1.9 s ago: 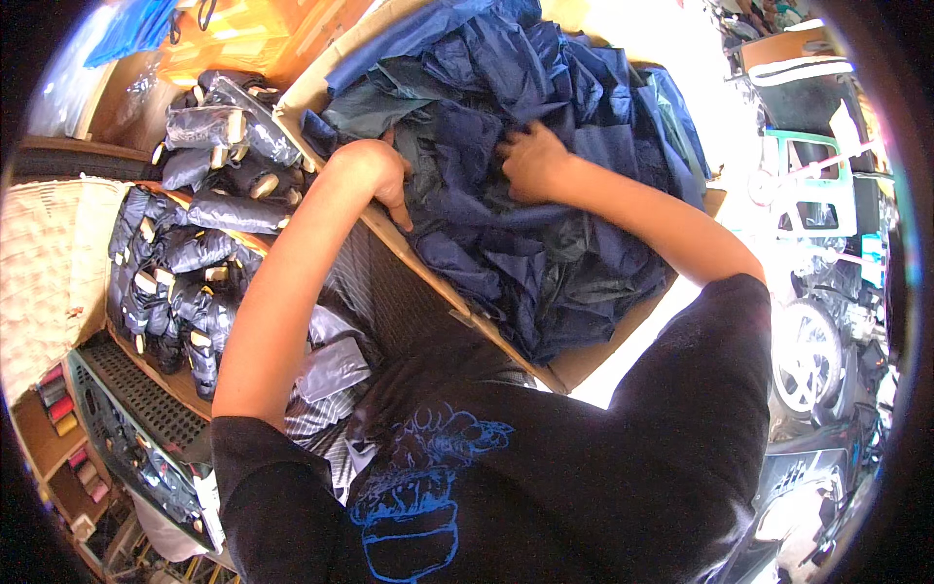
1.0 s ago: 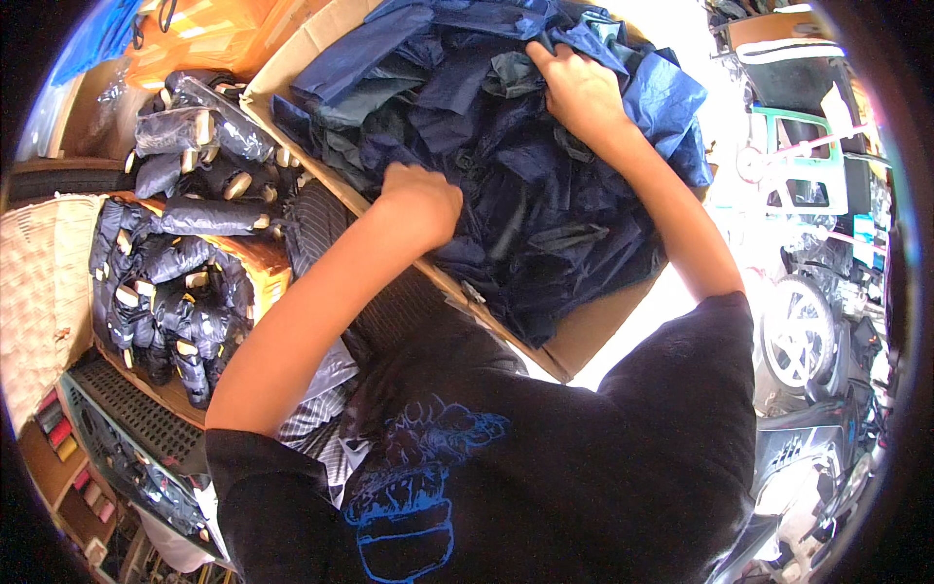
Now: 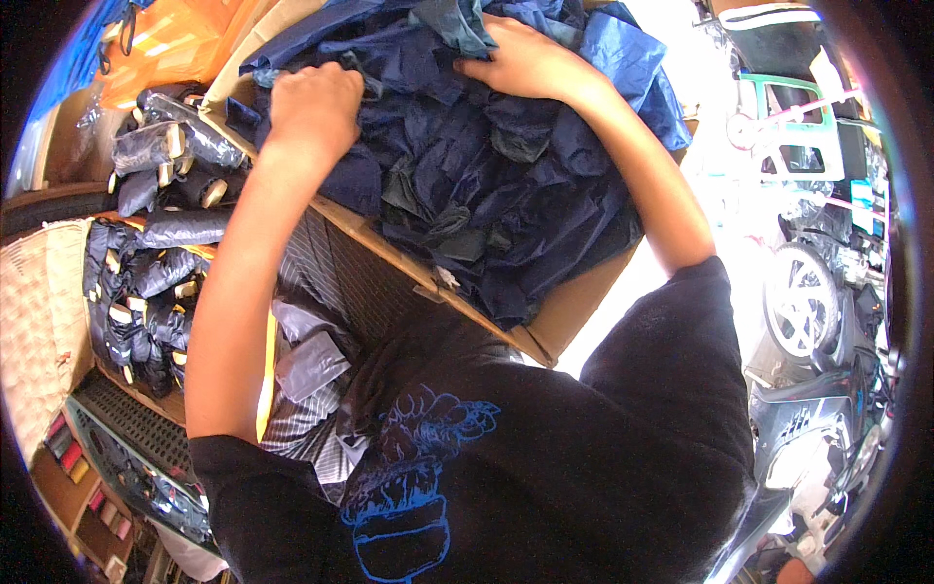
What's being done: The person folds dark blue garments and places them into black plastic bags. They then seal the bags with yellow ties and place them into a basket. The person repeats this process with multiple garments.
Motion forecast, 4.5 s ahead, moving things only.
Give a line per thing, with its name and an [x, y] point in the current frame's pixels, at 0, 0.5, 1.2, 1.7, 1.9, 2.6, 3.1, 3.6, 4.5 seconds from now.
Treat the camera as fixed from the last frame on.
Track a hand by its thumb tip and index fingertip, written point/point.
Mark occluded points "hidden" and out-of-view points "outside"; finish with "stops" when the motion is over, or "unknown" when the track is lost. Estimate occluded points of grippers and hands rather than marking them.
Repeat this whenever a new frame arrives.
black umbrella sleeve: hidden hidden hidden hidden hidden hidden hidden [495, 53] [273, 273]
pile of navy and grey umbrella sleeves: [474, 146] [471, 144] [471, 140] [467, 139] [464, 142] [468, 149] [461, 139] [456, 151] [456, 151]
left hand: [334, 123]/[337, 96] [480, 266]/[475, 219] [396, 126]/[377, 90] [452, 188]/[393, 180] [403, 181]/[433, 150] [444, 261]/[450, 276] [478, 239]/[481, 230] [499, 149]/[465, 156] [255, 327]/[241, 302]
right hand: [465, 64]/[462, 33] [482, 86]/[454, 70] [497, 237]/[488, 199] [481, 157]/[456, 131] [498, 218]/[476, 220] [512, 149]/[495, 113] [497, 144]/[484, 130] [516, 14]/outside [756, 502]/[779, 471]

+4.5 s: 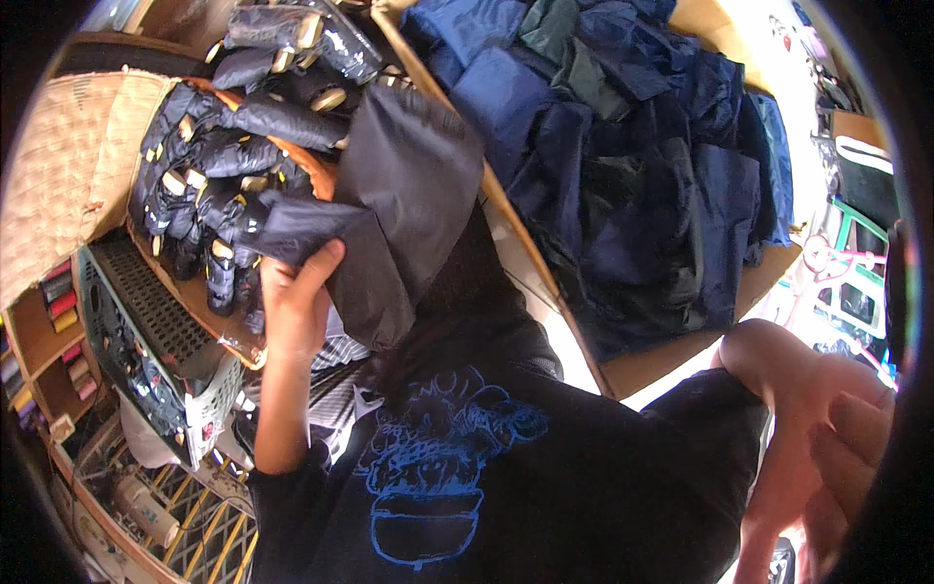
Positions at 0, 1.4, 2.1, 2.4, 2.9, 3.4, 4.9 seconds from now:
black umbrella sleeve: [391, 204] [420, 316] [420, 316] [420, 316] [420, 316] [420, 316] hidden
black umbrella sleeve: hidden hidden hidden hidden hidden [752, 80] [377, 305]
pile of navy and grey umbrella sleeves: [613, 168] [611, 165] [604, 151] [606, 150] [608, 150] [617, 134] [597, 144]
left hand: [338, 250]/[332, 219] [571, 138]/[578, 120] [513, 237]/[543, 219] [508, 252]/[529, 233] [522, 236]/[533, 210] [588, 162]/[581, 158] [529, 161]/[527, 140]
right hand: [800, 542]/[830, 513] [635, 190]/[631, 144] [627, 226]/[624, 204] [638, 172]/[636, 160] [630, 160]/[627, 153] [740, 60]/[731, 62] [609, 188]/[607, 172]

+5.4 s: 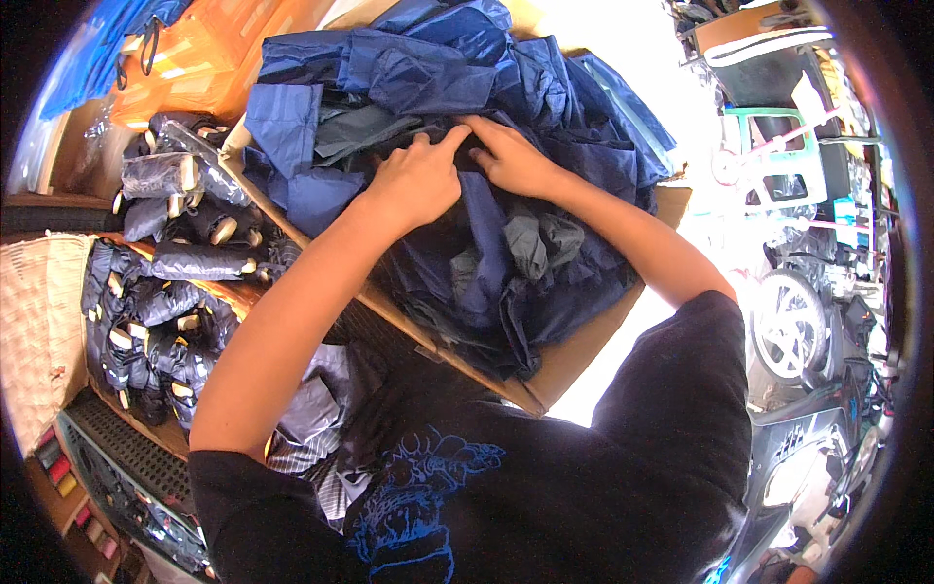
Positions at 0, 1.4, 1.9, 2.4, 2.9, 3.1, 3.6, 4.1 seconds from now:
black umbrella sleeve: hidden [455, 118] [350, 396] [319, 373] stops
pile of navy and grey umbrella sleeves: [467, 182] [467, 189] [466, 174] [464, 165] [469, 180] [475, 175] [477, 164] [474, 171]
left hand: [445, 164]/[450, 139] [449, 88]/[454, 99] [350, 409]/[340, 384] [533, 344]/[511, 308] [509, 371]/[485, 355] [512, 371]/[487, 355] [515, 368]/[490, 348] [513, 367]/[488, 347]
right hand: [468, 165]/[448, 118] [512, 81]/[473, 85] [502, 236]/[483, 214] [526, 241]/[524, 232] [505, 199]/[493, 180] [506, 183]/[500, 167] [501, 160]/[496, 143] [535, 142]/[525, 143]

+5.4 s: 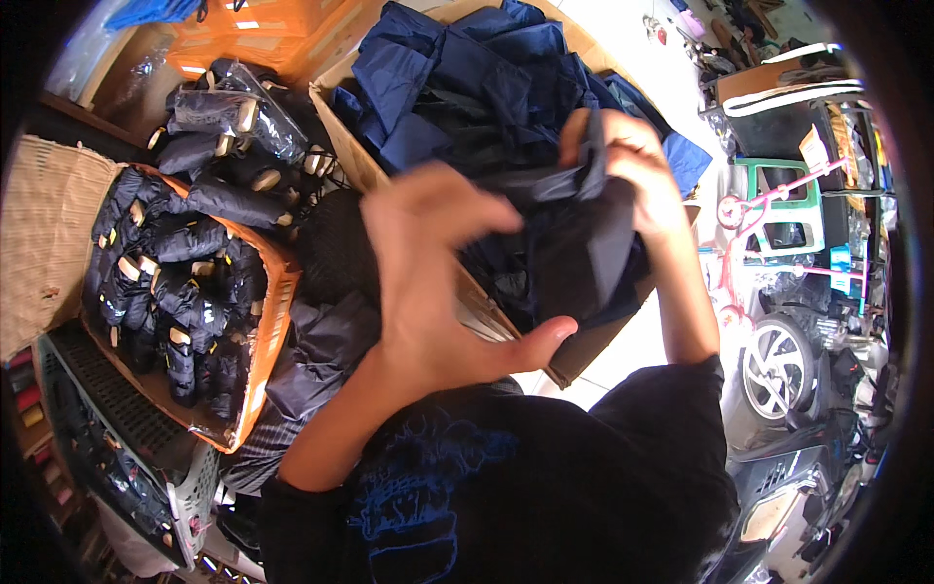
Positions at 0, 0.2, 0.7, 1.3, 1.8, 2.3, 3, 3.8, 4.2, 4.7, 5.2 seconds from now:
black folded umbrella: [187, 302] [187, 302] [187, 302] [187, 302] [187, 302] [187, 302] [187, 302] [187, 302] [187, 302] [187, 302] [153, 360]
black umbrella sleeve: [581, 226] [412, 222] [311, 378] [297, 391] [296, 393] [296, 393] [296, 393] [296, 393] [296, 393] [296, 393] [297, 414]
left hand: [564, 325]/[518, 212] [469, 272]/[391, 176] [339, 392]/[300, 366] [309, 401]/[302, 387] [365, 430]/[353, 421] [311, 416]/[312, 417] [322, 421]/[321, 419] [300, 470]/[294, 469] [315, 526]/[313, 522] [297, 422]/[284, 407] [302, 446]/[289, 432]
right hand: [597, 161]/[586, 162] [462, 201]/[432, 203] [671, 577]/outside outside outside [380, 368]/[320, 394] [402, 416]/[386, 415] [304, 460]/[307, 466] [295, 417]/[295, 422] [280, 333]/[275, 331] [194, 310]/[191, 261]

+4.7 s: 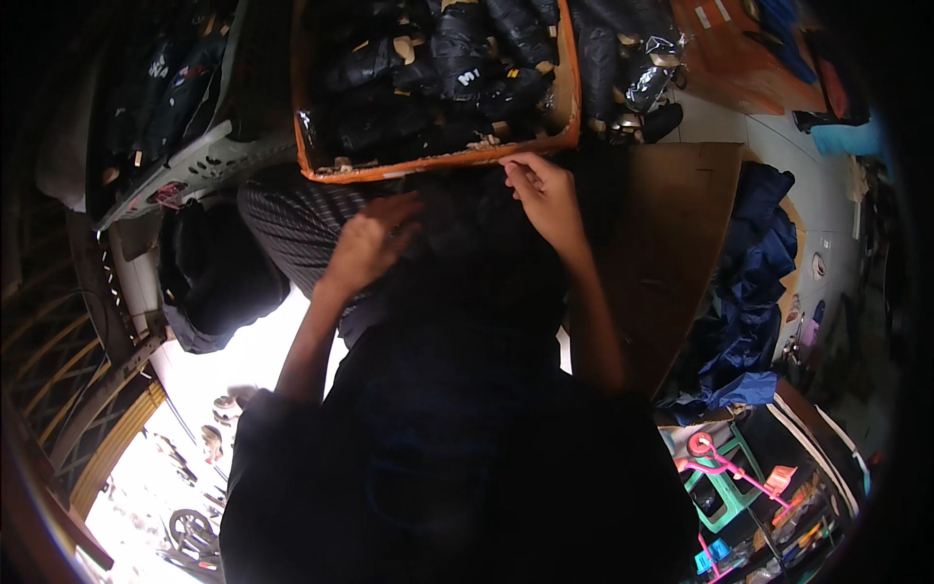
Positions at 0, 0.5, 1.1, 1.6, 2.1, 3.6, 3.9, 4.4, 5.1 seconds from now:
black folded umbrella: [461, 51] [463, 46] [471, 60] [501, 123] [510, 106] [465, 228] [469, 222] [469, 236] [476, 252]
black umbrella sleeve: [445, 212] [419, 224] [356, 133] [387, 154] [382, 141] [397, 129] [385, 136] [384, 142] [405, 178]
left hand: [408, 228]/[415, 206] [377, 247]/[387, 225] [320, 160]/[319, 146] [363, 188]/[361, 171] [407, 181]/[400, 164] [408, 176]/[406, 173] [411, 177]/[411, 171] [424, 198]/[420, 195] [441, 234]/[439, 228]
right hand: [511, 169]/[503, 161] [450, 56]/[494, 34] [467, 88]/[497, 48] [514, 100]/[508, 103] [515, 102]/[513, 71] [461, 207]/[433, 174] [462, 212]/[446, 172] [456, 234]/[482, 171] [450, 259]/[476, 204]

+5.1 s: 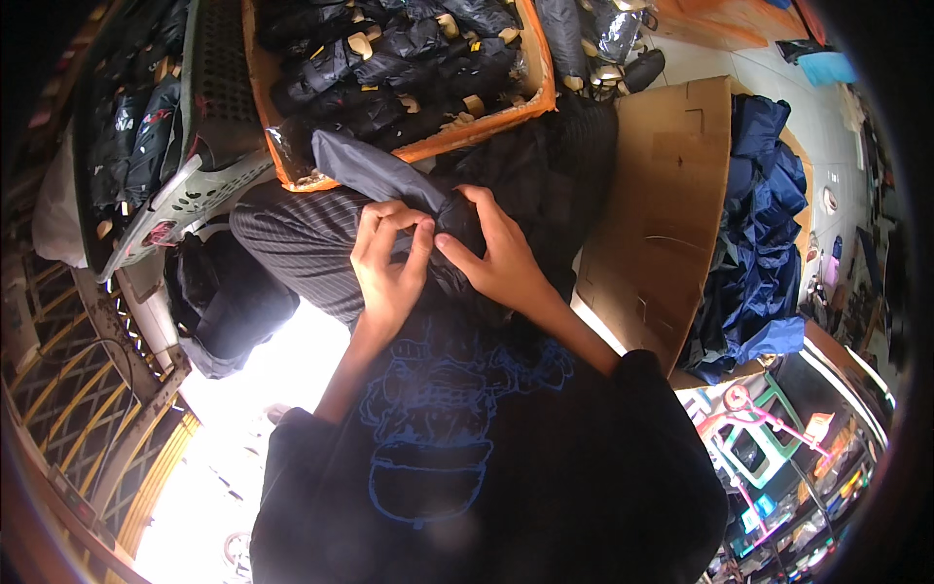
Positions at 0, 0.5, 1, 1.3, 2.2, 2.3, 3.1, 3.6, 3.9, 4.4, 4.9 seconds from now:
black folded umbrella: [464, 234] [470, 238] [475, 238] [476, 241] [440, 244] [444, 251] [455, 252] [425, 204] [412, 203] [431, 131] [466, 64]
black umbrella sleeve: [379, 172] [408, 171] [411, 164] [407, 162] [385, 183] [394, 189] [409, 186] [397, 177] [374, 157] [418, 98] [461, 43]
left hand: [427, 222]/[422, 216] [441, 233]/[428, 218] [441, 234]/[439, 219] [448, 239]/[452, 237] [444, 221]/[448, 205] [455, 237]/[459, 221] [464, 229]/[464, 209] [462, 227]/[467, 202] [402, 216]/[441, 162] [423, 197]/[419, 184] [522, 293]/[529, 293]
right hand: [440, 245]/[458, 185] [464, 221]/[463, 176] [464, 219]/[468, 187] [463, 220]/[472, 191] [453, 263]/[457, 231] [457, 272]/[461, 238] [456, 288]/[464, 250] [447, 262]/[455, 201] [456, 230]/[433, 207] [445, 205]/[467, 163] [462, 142]/[496, 122]

